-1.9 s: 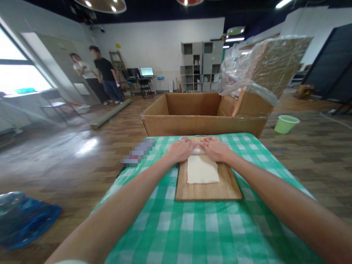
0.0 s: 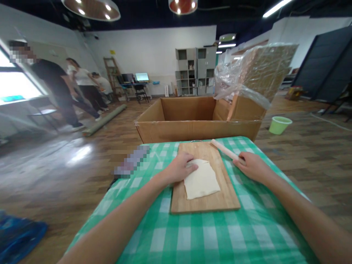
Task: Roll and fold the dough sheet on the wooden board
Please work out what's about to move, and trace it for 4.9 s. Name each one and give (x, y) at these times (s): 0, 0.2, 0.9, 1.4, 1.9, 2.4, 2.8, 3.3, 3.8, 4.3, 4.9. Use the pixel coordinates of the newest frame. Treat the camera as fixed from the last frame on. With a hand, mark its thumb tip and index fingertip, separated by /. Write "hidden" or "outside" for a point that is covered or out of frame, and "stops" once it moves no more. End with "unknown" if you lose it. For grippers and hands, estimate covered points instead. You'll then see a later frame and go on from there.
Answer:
pale dough sheet: (201, 179) (202, 180) (203, 178) (203, 179) (203, 180) (203, 182) (202, 182) (203, 174) (209, 161) (205, 174) (205, 176)
light wooden rolling pin: (234, 157) (232, 158) (237, 155) (240, 150) (211, 157) (208, 165) (206, 164) (224, 163) (237, 150) (220, 154) (202, 160)
left hand: (197, 166)/(196, 166) (199, 164)/(201, 167) (199, 160)/(198, 169) (200, 162)/(203, 160) (200, 166)/(201, 166) (199, 165)/(199, 165) (199, 163)/(200, 164) (201, 157)/(198, 158) (207, 174)/(211, 175) (197, 168)/(199, 162) (198, 160)/(197, 154)
right hand: (234, 160)/(240, 165) (231, 158)/(235, 160) (205, 161)/(205, 163) (238, 150)/(243, 153) (212, 159)/(213, 162) (208, 168)/(209, 170) (207, 168)/(207, 169) (210, 164)/(214, 163) (222, 148)/(227, 150) (215, 155)/(219, 161) (203, 157)/(202, 157)

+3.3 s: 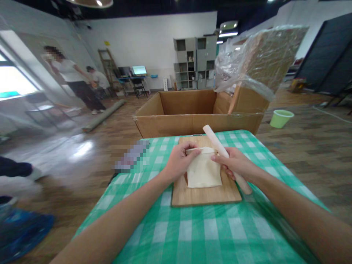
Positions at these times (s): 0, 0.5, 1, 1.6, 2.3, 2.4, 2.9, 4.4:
pale dough sheet: (203, 168) (209, 155) (205, 168) (206, 170) (205, 169) (205, 169) (205, 166) (206, 169)
light wooden rolling pin: (225, 156) (239, 144) (220, 148) (202, 154) (202, 154) (201, 152) (199, 148) (202, 145)
left hand: (201, 151)/(198, 152) (207, 168)/(211, 169) (197, 162)/(199, 156) (199, 154)/(197, 149) (198, 152)/(194, 146) (197, 147)/(193, 146) (195, 141)/(193, 140) (200, 153)/(201, 154)
right hand: (210, 158)/(215, 157) (223, 141)/(228, 144) (216, 149)/(220, 155) (203, 151)/(202, 151) (203, 150)/(202, 146) (201, 146)/(201, 145) (200, 143)/(198, 140) (203, 155)/(204, 155)

